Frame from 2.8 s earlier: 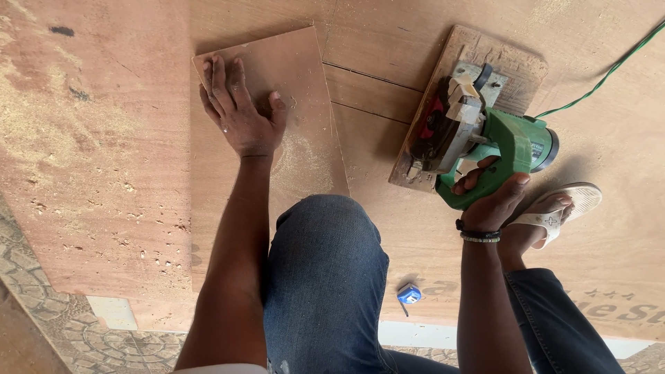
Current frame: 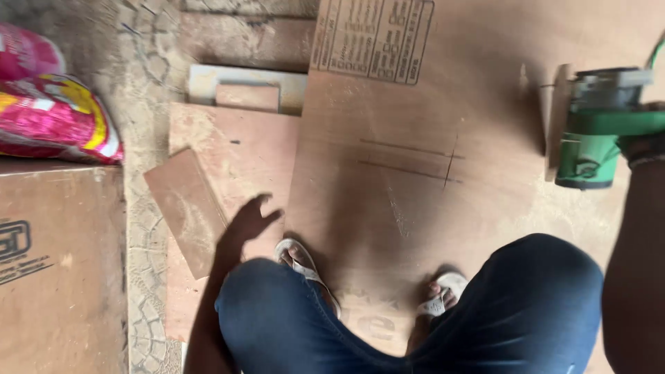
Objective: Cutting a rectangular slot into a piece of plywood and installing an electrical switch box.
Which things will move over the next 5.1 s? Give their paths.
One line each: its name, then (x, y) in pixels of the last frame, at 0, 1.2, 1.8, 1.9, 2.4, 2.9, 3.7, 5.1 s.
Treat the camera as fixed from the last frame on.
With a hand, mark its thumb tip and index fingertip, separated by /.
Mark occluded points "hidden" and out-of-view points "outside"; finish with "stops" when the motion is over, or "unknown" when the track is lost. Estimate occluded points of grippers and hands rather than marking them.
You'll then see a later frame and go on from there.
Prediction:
green circular saw with wooden base: (590, 125) (391, 155) (394, 145) (394, 144) (395, 141) (396, 139) (395, 138) (568, 188)
left hand: (279, 212)/(266, 195) (368, 65)/(347, 43) (365, 71)/(345, 46) (365, 71)/(345, 48) (383, 75)/(360, 46) (386, 72)/(364, 49) (387, 71)/(364, 51) (368, 72)/(349, 57)
right hand: outside/(657, 104) (439, 128)/(410, 146) (432, 140)/(410, 154) (430, 139)/(410, 153) (427, 142)/(410, 153) (426, 142)/(409, 153) (422, 146)/(408, 155) (583, 229)/(594, 223)

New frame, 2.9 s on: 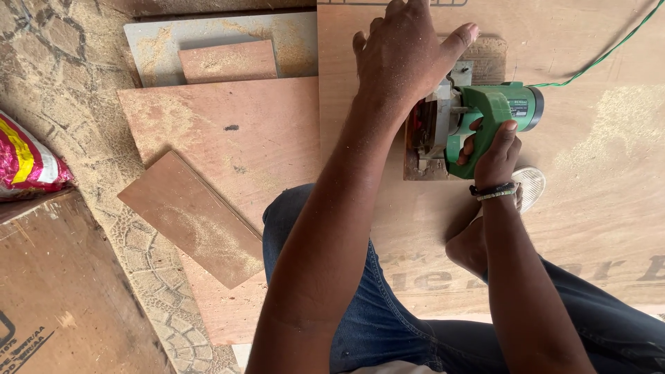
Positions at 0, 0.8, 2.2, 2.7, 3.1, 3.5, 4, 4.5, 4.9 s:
green circular saw with wooden base: (468, 117) (464, 116) (612, 114) (619, 123) (625, 132) (632, 140) stops
left hand: (473, 33)/outside (475, 32)/outside (449, 38)/(400, 10) (436, 172)/(434, 111) (453, 168)/(439, 107) (453, 153)/(442, 108) (472, 80)/(436, 59) (442, 66)/(403, 44) (436, 88)/(400, 64)
right hand: (521, 122)/(475, 127) (515, 127)/(471, 129) (622, 154)/(635, 147) unknown

